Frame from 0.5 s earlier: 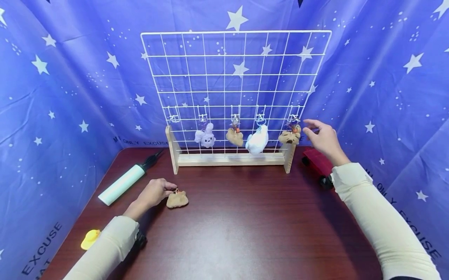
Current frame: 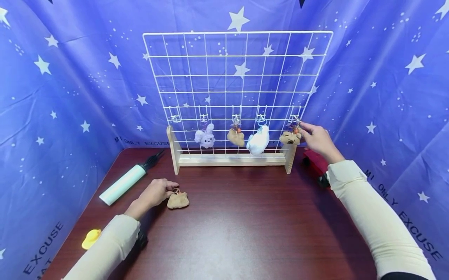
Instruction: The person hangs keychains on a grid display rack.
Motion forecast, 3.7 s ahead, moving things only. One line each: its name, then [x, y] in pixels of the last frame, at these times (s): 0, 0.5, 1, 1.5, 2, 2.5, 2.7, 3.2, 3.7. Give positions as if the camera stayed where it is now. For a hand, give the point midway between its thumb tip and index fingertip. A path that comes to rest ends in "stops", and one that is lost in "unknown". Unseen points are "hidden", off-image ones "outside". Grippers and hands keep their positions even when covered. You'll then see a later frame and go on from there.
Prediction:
tan plush keychain: [178, 201] [180, 201] [179, 201] [179, 201] [180, 178] [183, 166] [182, 163] [177, 146] [176, 140]
left hand: [177, 191] [176, 192] [176, 191] [177, 183] [177, 165] [180, 151] [180, 144] [174, 127] [172, 119]

